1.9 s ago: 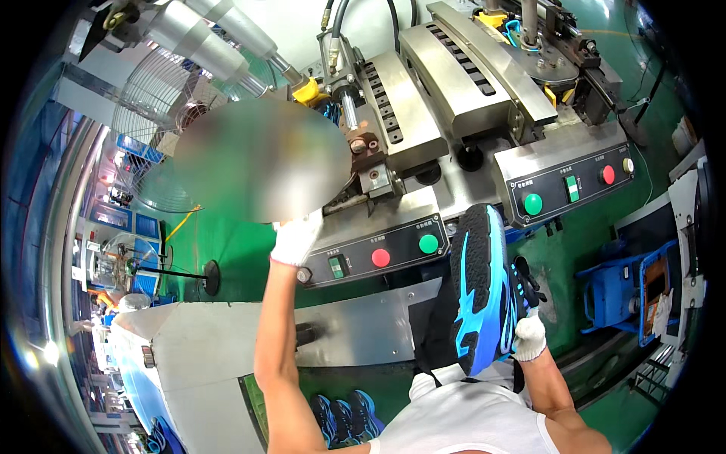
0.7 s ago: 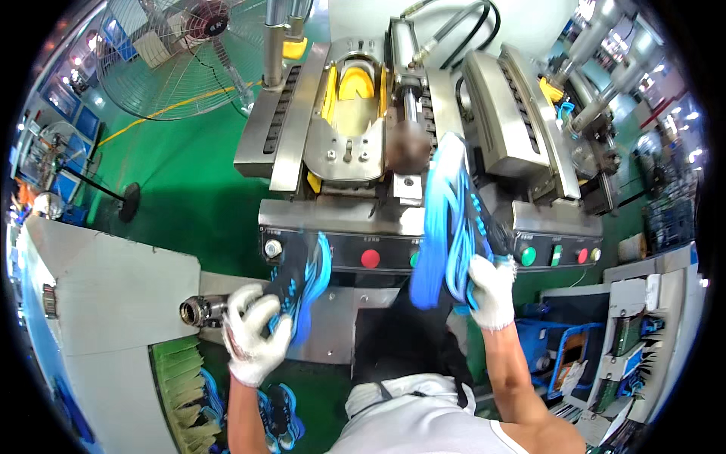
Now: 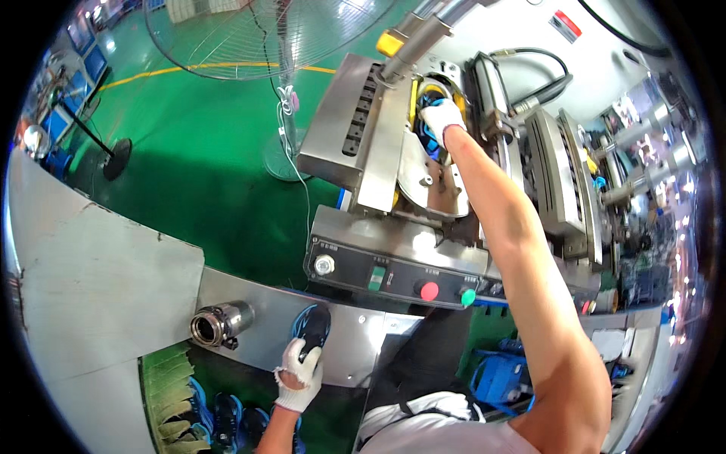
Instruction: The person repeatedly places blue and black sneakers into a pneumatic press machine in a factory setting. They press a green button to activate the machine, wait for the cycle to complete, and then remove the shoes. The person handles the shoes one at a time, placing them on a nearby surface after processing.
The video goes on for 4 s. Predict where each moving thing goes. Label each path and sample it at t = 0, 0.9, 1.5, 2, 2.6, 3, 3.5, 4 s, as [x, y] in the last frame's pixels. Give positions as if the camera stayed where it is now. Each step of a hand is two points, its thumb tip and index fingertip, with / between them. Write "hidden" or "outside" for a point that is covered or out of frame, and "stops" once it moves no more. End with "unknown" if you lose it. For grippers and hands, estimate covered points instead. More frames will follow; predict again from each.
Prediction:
blue and black sneaker: [309, 334] [473, 377] [606, 386] [607, 397] [606, 408] [606, 415] stops
blue and black sneaker: [431, 123] [500, 117] stops
blue and black sneaker: [286, 433] [286, 433] [286, 433] [286, 433] [332, 397] [465, 384] [511, 388] [540, 371]
left hand: [317, 365]/[317, 351] [414, 374]/[420, 358] [535, 416]/[554, 410] [227, 383]/[214, 375] [341, 409]/[308, 393] [448, 396]/[455, 353] [506, 361]/[526, 332] [571, 219]/[578, 204]
right hand: [427, 112]/[431, 111] [436, 397]/[470, 353] [602, 376]/[599, 388] [588, 368]/[587, 371] [468, 354]/[466, 335] [468, 367]/[450, 362] [523, 401]/[512, 373] [546, 393]/[533, 368]

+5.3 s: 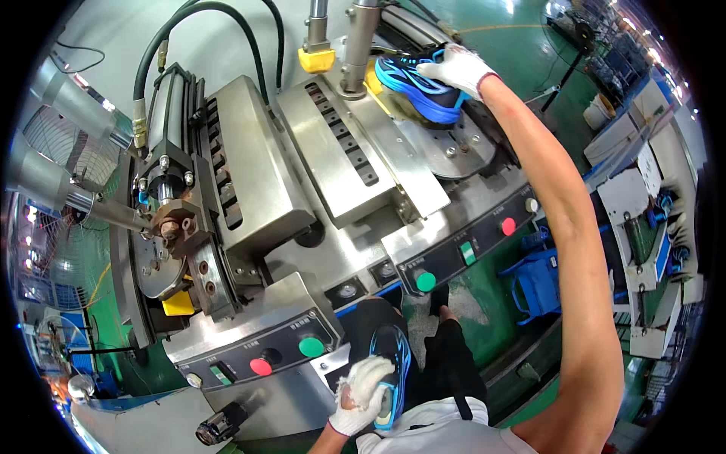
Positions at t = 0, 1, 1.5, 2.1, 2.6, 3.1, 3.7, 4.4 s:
blue and black sneaker: [143, 199] [143, 199] [143, 199] [143, 199] [143, 199] [143, 199] [143, 199] [191, 203]
blue and black sneaker: [389, 369] [388, 369] [561, 328] hidden hidden [663, 200] stops
blue and black sneaker: outside outside outside outside outside [294, 445] [406, 404] [442, 365]
left hand: [383, 387]/[391, 369] [379, 378]/[389, 363] [571, 398]/[600, 382] [325, 395]/[321, 381] outside outside/[291, 434] [234, 387]/[205, 364] [199, 208]/[179, 185]
right hand: [422, 72]/[445, 69] [385, 297]/[391, 249] [539, 383]/[583, 366] [645, 312]/[648, 317] [533, 318]/[535, 309] [341, 401]/[335, 393] [453, 407]/[393, 385] [469, 388]/[448, 346]

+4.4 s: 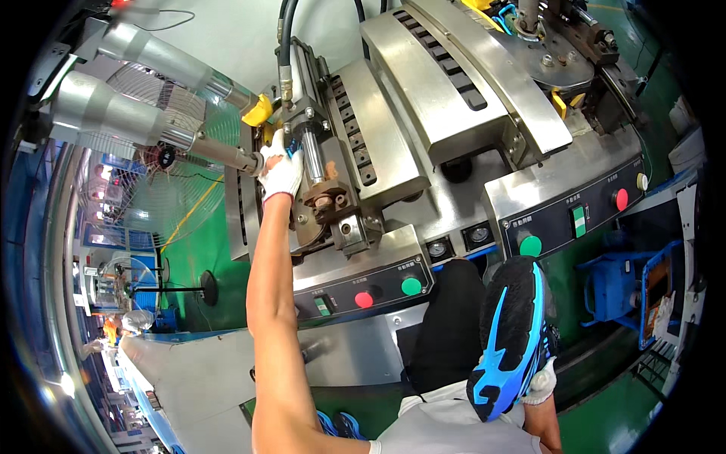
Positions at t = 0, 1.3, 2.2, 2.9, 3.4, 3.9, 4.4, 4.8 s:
blue and black sneaker: [289, 148] [329, 361] [346, 376] hidden hidden hidden hidden hidden
blue and black sneaker: [513, 337] [309, 145] [263, 158] stops
blue and black sneaker: [352, 431] [352, 431] [352, 431] [352, 431] [352, 431] [363, 427] [413, 389] [500, 377]
left hand: [297, 153]/[277, 130] [360, 380]/[346, 371] [349, 368]/[338, 360] [607, 409]/[634, 397] [380, 363]/[376, 355] [375, 436]/[357, 435] [396, 416]/[383, 369] [460, 370]/[465, 327]
right hand: [530, 369]/[521, 321] [299, 135]/[306, 122] [408, 316]/[403, 273] unknown

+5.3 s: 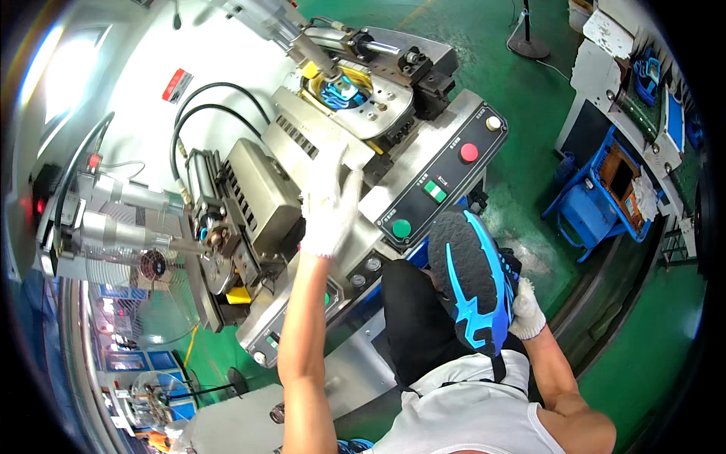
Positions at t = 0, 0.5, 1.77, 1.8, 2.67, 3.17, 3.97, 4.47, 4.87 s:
blue and black sneaker: [341, 93] [346, 97] [382, 306] [382, 306] [484, 286] [658, 116] [644, 93] stops
blue and black sneaker: [474, 281] [512, 243] [352, 97] [353, 96] [324, 78] stops
blue and black sneaker: outside outside outside outside outside outside outside outside [394, 447]
left hand: [353, 176]/[340, 146] [333, 86]/[325, 76] [407, 343]/[406, 326] [407, 343]/[406, 326] [472, 285]/[480, 270] [546, 296]/[563, 272] outside outside [414, 441]/[411, 444]
right hand: [522, 301]/[486, 260] [539, 266]/[524, 249] [340, 101]/[357, 87] [340, 101]/[356, 86] [470, 347]/[505, 286] [645, 114]/[668, 123] [535, 204]/[545, 184] [436, 234]/[430, 201] [397, 300]/[378, 279]

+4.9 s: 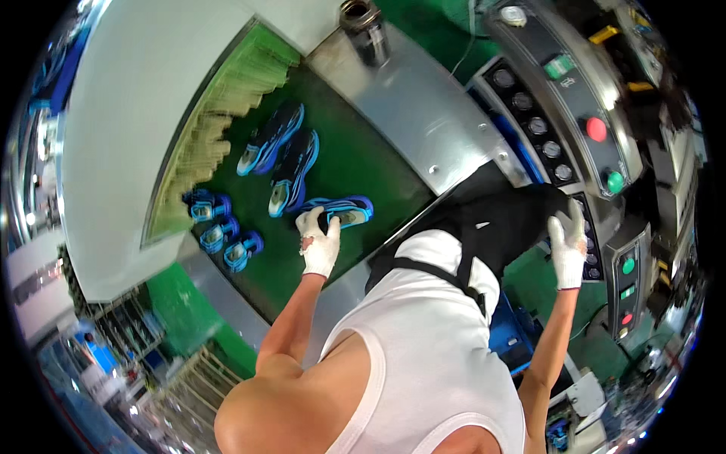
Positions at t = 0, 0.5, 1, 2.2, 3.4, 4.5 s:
blue and black sneaker: hidden hidden hidden [431, 94] [431, 126] outside
blue and black sneaker: [337, 212] [571, 163] [563, 266] [639, 60] hidden hidden
left hand: [330, 218]/[319, 212] [541, 221]/[563, 208] [616, 49]/[624, 45] [407, 116]/[411, 85] [414, 128]/[417, 106] [526, 272]/[546, 272]
right hand: [554, 221]/[572, 201] [521, 206]/[534, 185] [529, 295]/[541, 273] [649, 66]/[646, 65] [542, 166]/[578, 149] outside

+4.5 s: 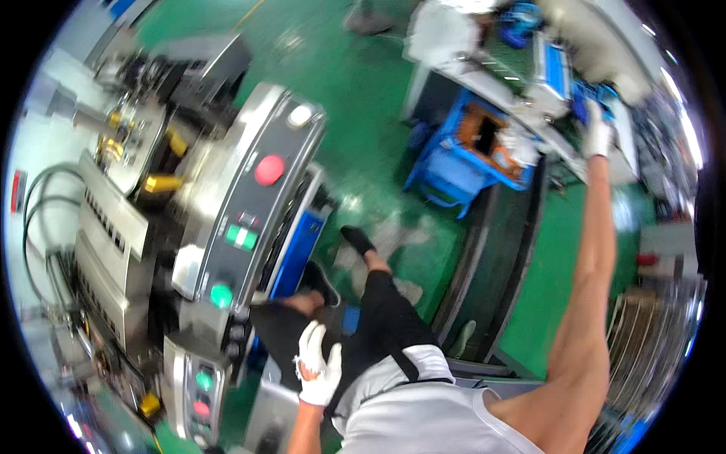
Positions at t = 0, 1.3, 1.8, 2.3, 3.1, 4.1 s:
blue and black sneaker: [592, 102] [577, 81] stops
blue and black sneaker: [103, 153] [103, 153] [103, 153] [151, 149] [195, 350] [274, 389]
blue and black sneaker: hidden outside [316, 364] [383, 249] [185, 146] [126, 177]
left hand: [336, 348]/[322, 328] [314, 453]/[300, 449] [227, 384]/[188, 365] [141, 141]/[127, 137] [227, 364]/[225, 360] [302, 389]/[296, 381]
right hand: [584, 120]/[588, 101] [287, 401]/[281, 387] [338, 309]/[314, 316] [427, 271]/[408, 249] [217, 151]/[236, 129] [226, 313]/[200, 274]

